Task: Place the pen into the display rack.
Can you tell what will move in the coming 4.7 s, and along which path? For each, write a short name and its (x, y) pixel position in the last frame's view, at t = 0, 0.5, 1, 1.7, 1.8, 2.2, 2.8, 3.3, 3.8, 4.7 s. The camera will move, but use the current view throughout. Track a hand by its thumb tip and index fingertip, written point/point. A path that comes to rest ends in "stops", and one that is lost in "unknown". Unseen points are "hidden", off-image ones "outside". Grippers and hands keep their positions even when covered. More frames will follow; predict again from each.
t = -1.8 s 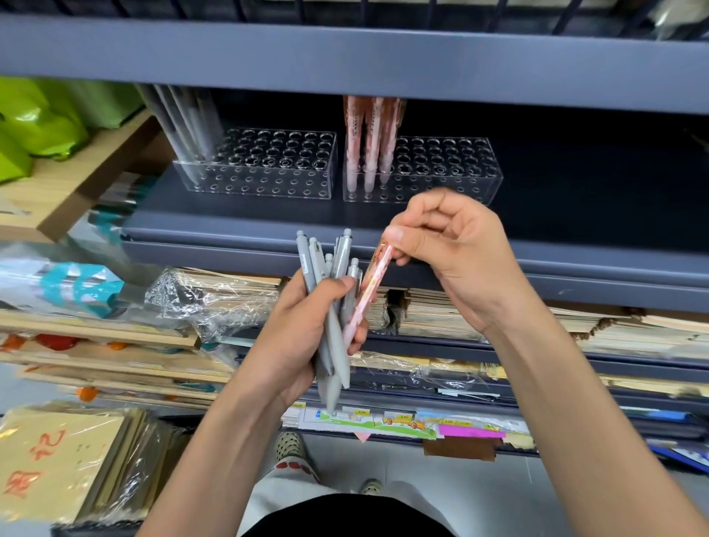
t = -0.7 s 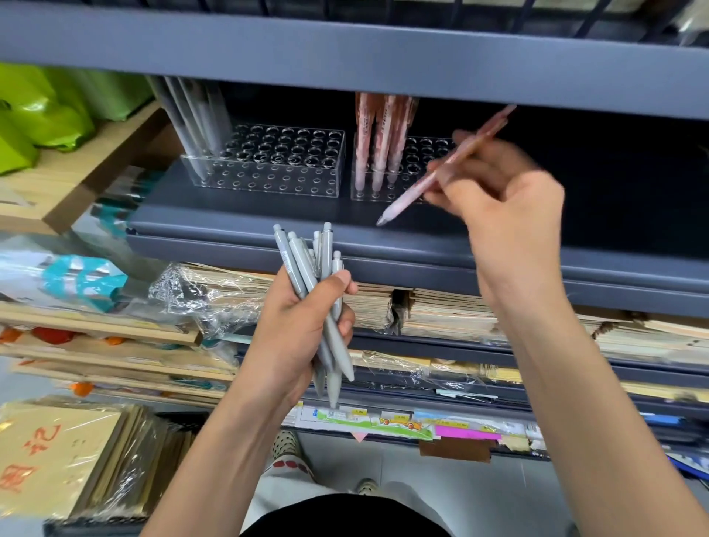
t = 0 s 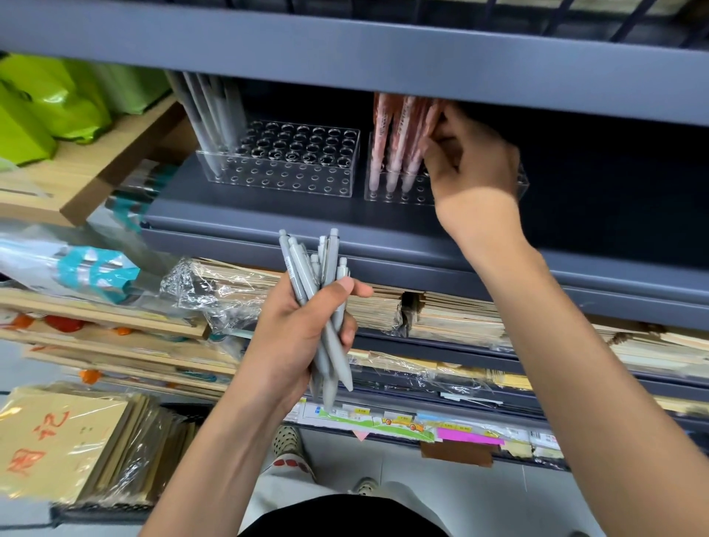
bunch of gray pens: (321, 316) (306, 320) (266, 305) (157, 273) (150, 271) (126, 273) (139, 284) (136, 279) (148, 292) (100, 302)
gray click pen: hidden hidden (277, 281) (179, 248) (169, 249) (154, 246) (155, 250) (97, 245) (226, 125) (201, 121)
left hand: (351, 283)/(354, 287) (335, 289)/(344, 289) (295, 291)/(300, 271) (166, 248)/(210, 238) (157, 257)/(203, 244) (135, 259)/(172, 253) (141, 257)/(182, 248) (161, 245)/(157, 236) (159, 257)/(172, 251) (118, 271)/(124, 260)
right hand: (425, 137)/(430, 108) (424, 137)/(430, 98) (284, 220)/(286, 222) (193, 180)/(192, 153) (180, 178)/(176, 153) (149, 212)/(156, 211) (129, 234)/(123, 221) (97, 246)/(115, 213) (243, 122)/(245, 113) (197, 86)/(208, 93)

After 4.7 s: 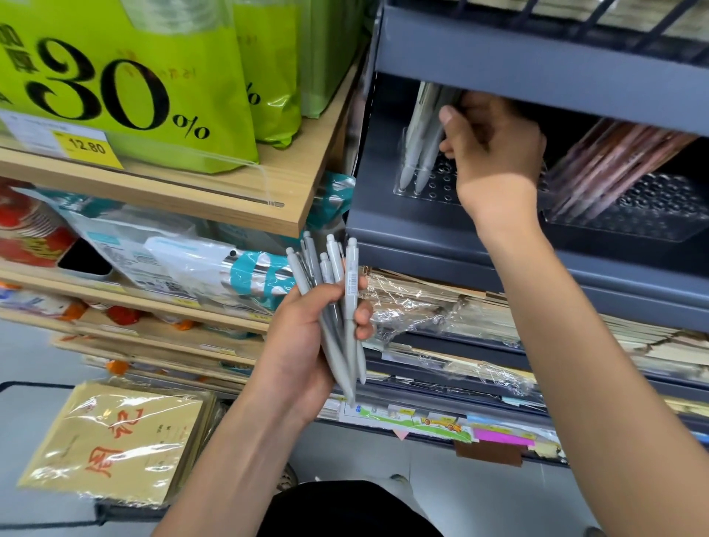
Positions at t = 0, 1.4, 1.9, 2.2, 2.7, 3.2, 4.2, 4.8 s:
bunch of gray pens: (336, 317) (408, 298) (392, 300) (380, 303) (399, 300) (416, 303) (376, 314) (384, 309)
gray click pen: hidden (573, 134) (526, 133) (500, 133) (462, 132) (462, 132) hidden hidden
gray click pen: hidden (423, 294) (404, 294) (393, 298) (419, 294) (492, 227) (450, 136) (459, 136)
gray click pen: hidden hidden hidden hidden hidden hidden (392, 315) (410, 305)
left hand: (349, 286)/(362, 275) (432, 265)/(423, 253) (424, 267)/(409, 249) (409, 273)/(393, 257) (424, 271)/(424, 251) (445, 278)/(450, 280) (394, 276)/(395, 276) (403, 283)/(407, 285)
right hand: (445, 105)/(454, 112) (612, 136)/(634, 100) unknown

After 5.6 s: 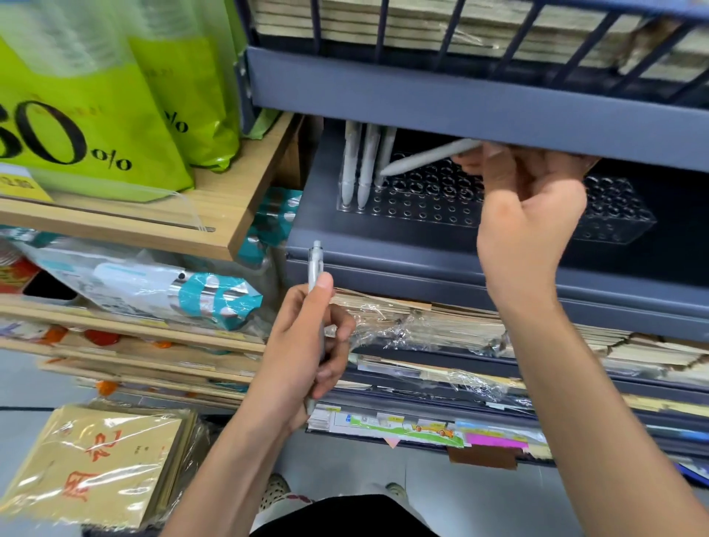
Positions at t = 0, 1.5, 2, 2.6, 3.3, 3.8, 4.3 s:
bunch of gray pens: (316, 321) (340, 329) hidden hidden hidden hidden hidden
gray click pen: (454, 150) (387, 161) (387, 161) (387, 161) hidden hidden hidden
gray click pen: hidden (337, 318) (443, 154) (395, 159) (388, 159) stops
gray click pen: hidden (340, 336) (341, 332) (326, 336) (319, 342) (322, 341) (329, 343)
left hand: (325, 271)/(332, 301) (341, 297)/(367, 335) (354, 297)/(376, 320) (337, 291)/(360, 320) (330, 295)/(354, 325) (327, 303)/(357, 325) (335, 319)/(367, 328)
right hand: (487, 145)/(494, 131) (357, 251)/(356, 265) (507, 144)/(494, 141) (442, 127)/(418, 142) (406, 119)/(406, 150) (391, 109)/(412, 108) (428, 143)/(417, 146)

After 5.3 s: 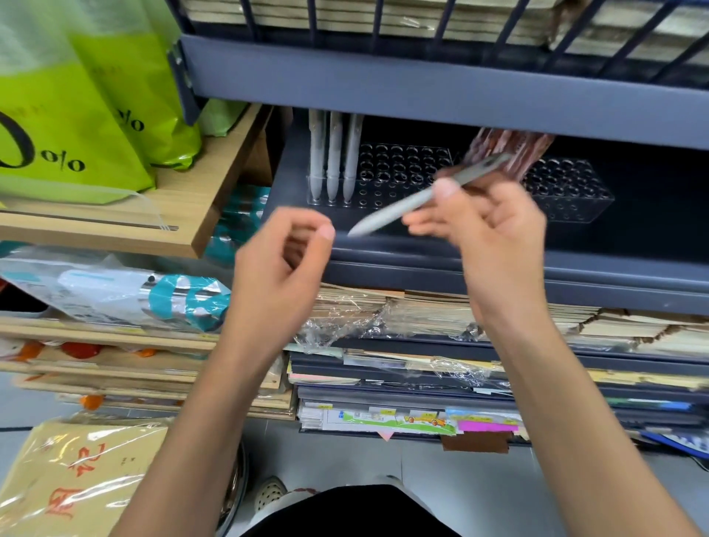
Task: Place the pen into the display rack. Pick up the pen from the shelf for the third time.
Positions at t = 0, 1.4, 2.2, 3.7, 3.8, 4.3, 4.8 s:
left hand: (327, 230)/(331, 230) (341, 191)/(316, 141) (302, 326)/(312, 326) outside outside unknown
right hand: (437, 191)/(438, 179) (383, 128)/(394, 99) (505, 331)/(488, 326) outside outside outside outside

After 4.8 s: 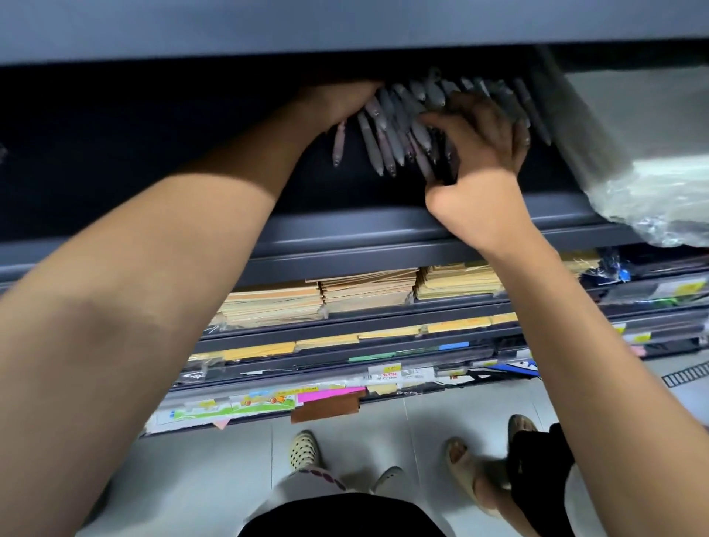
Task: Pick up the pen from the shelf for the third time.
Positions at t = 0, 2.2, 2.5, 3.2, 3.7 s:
left hand: (366, 73)/(352, 75) (405, 78)/(388, 113) unknown
right hand: (432, 180)/(424, 119) (425, 183)/(435, 137) unknown

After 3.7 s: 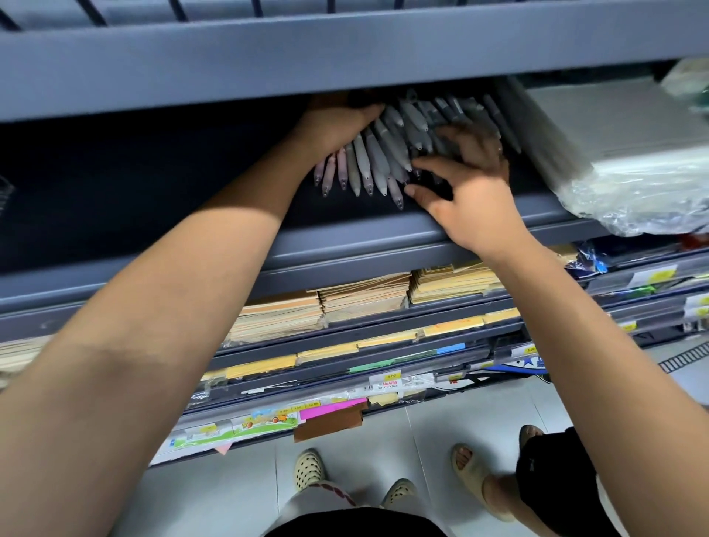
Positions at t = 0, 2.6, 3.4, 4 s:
bunch of gray and pink pens: (359, 150) (357, 153) (355, 155) (304, 144)
left hand: (383, 107)/(374, 100) (408, 121)/(380, 129) (364, 160)/(361, 171) (289, 172)/(305, 122)
right hand: (411, 187)/(415, 161) (403, 192)/(433, 125) (424, 192)/(444, 119) (428, 182)/(438, 123)

